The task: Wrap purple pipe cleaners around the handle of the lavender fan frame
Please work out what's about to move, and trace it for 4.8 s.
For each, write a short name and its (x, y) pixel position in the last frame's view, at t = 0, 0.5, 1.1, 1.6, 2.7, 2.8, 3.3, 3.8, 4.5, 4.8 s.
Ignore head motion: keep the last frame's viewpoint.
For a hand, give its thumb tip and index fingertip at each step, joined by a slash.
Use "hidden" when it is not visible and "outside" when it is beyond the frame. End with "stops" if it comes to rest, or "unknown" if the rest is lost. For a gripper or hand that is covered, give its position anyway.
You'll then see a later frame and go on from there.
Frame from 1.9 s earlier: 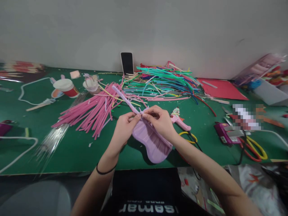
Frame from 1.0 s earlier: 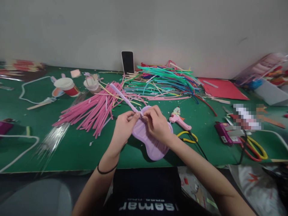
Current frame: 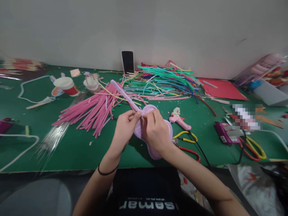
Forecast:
lavender pipe-cleaner fan: (151, 133) (152, 134) (152, 135) (153, 136) (148, 123) (149, 122) (148, 117) (150, 116) (149, 124) (145, 126)
left hand: (142, 112)/(142, 118) (145, 118)/(143, 117) (144, 119)/(143, 117) (145, 119)/(144, 118) (150, 119)/(150, 113) (150, 117)/(151, 113) (157, 120)/(158, 113) (157, 124)/(162, 113) (147, 118)/(144, 107) (142, 113)/(142, 107)
right hand: (144, 118)/(143, 121) (142, 119)/(142, 112) (142, 119)/(143, 115) (145, 119)/(143, 117) (153, 113)/(153, 109) (153, 113)/(154, 110) (156, 112)/(156, 110) (162, 116)/(160, 113) (149, 110)/(146, 103) (150, 107)/(148, 101)

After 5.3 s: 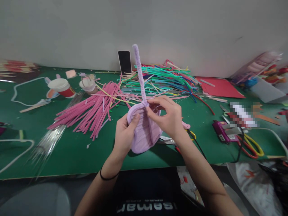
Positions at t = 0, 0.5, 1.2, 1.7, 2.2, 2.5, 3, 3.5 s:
lavender pipe-cleaner fan: (144, 127) (144, 128) (147, 131) (144, 127) (137, 132) (139, 133) (141, 121) (141, 117)
left hand: (140, 115)/(142, 110) (142, 116)/(143, 110) (144, 121)/(146, 115) (148, 147)/(164, 138) unknown
right hand: (149, 107)/(146, 104) (149, 109)/(145, 104) (152, 114)/(151, 108) (166, 131)/(165, 126) (165, 154)/(157, 157) (167, 155)/(154, 150) (151, 120)/(149, 113) (146, 105)/(145, 102)

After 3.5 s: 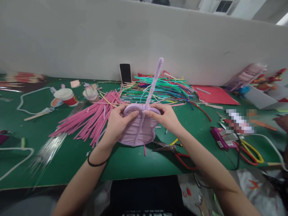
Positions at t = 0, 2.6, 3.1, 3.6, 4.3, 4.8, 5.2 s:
lavender pipe-cleaner fan: (140, 124) (138, 120) (127, 96) (124, 95) (130, 90) (131, 97) (146, 98)
left hand: (141, 112)/(136, 109) (112, 101)/(119, 102) (126, 110)/(133, 105) (137, 116)/(131, 105) (145, 117)/(140, 110) (135, 110)/(132, 107) (139, 112)/(142, 113)
right hand: (145, 113)/(144, 111) (164, 109)/(166, 120) (153, 113)/(150, 121) (142, 123)/(143, 134) (141, 122)/(138, 128) (143, 120)/(137, 125) (151, 116)/(154, 114)

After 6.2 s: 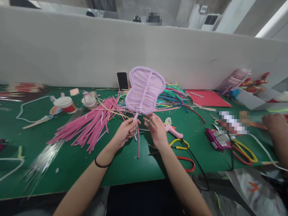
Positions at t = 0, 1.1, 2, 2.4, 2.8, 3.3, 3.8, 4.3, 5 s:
lavender pipe-cleaner fan: (145, 92) (141, 104) (145, 106) (143, 104) (104, 90) (105, 96) (113, 95) (122, 95) (126, 98)
pink pipe cleaner: (139, 132) (139, 132) (139, 132) (139, 132) (139, 132) (135, 127) (136, 108) (145, 107) (147, 137)
left hand: (139, 121)/(139, 124) (138, 121)/(138, 121) (141, 123)/(138, 125) (140, 123)/(134, 127) (114, 109)/(111, 111) (110, 110)/(108, 114) (115, 114)/(113, 115) (122, 113)/(119, 116) (125, 114)/(123, 119)
right hand: (152, 116)/(151, 114) (145, 121)/(144, 119) (143, 120)/(141, 120) (138, 120)/(141, 120) (149, 119)/(149, 119) (139, 119)/(139, 120) (151, 93)/(151, 89) (144, 107)/(140, 108) (130, 121)/(127, 119)

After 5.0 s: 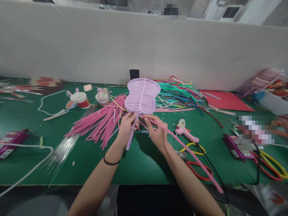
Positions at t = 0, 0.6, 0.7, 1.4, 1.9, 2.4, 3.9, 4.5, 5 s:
lavender pipe-cleaner fan: (142, 97) (143, 112) (142, 126) (140, 131) (139, 131) (139, 131) (136, 129) (138, 129) (135, 133)
pink pipe cleaner: (184, 146) (192, 156) (186, 158) (181, 152) (177, 161) (162, 182) (130, 118) (99, 109) (115, 116)
left hand: (140, 113)/(137, 118) (146, 130)/(145, 135) (147, 142)/(146, 143) (140, 151)/(140, 154) (136, 150)/(134, 154) (136, 149)/(135, 153) (127, 149)/(127, 148) (120, 149)/(124, 150) (117, 146)/(119, 141)
right hand: (146, 120)/(143, 118) (151, 132)/(149, 130) (150, 141)/(148, 141) (146, 149)/(144, 149) (145, 152)/(142, 153) (141, 151)/(139, 152) (129, 141)/(128, 145) (117, 138)/(122, 141) (119, 125)/(117, 118)

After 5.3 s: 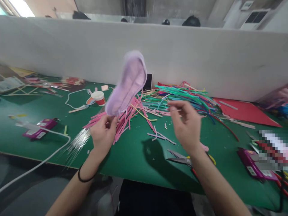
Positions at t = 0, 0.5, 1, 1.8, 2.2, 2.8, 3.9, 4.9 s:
lavender pipe-cleaner fan: (127, 86) (147, 77) (147, 75) (165, 81) (185, 97) (179, 123) (162, 136) (165, 136)
pink pipe cleaner: (138, 121) (164, 141) (171, 138) (161, 115) (173, 123) (191, 135) (173, 143) (164, 156)
left hand: (117, 117)/(116, 121) (145, 106)/(141, 111) (145, 109)/(141, 110) (159, 113)/(152, 112) (155, 116)/(157, 118) (157, 126)/(155, 127) (142, 138)/(142, 139) (142, 143)/(143, 143)
right hand: (172, 105)/(167, 103) (147, 111)/(144, 116) (150, 117)/(147, 119) (163, 117)/(163, 118) (166, 111)/(168, 115) (164, 119)/(166, 121) (179, 140)/(177, 141) (158, 144)/(154, 141)

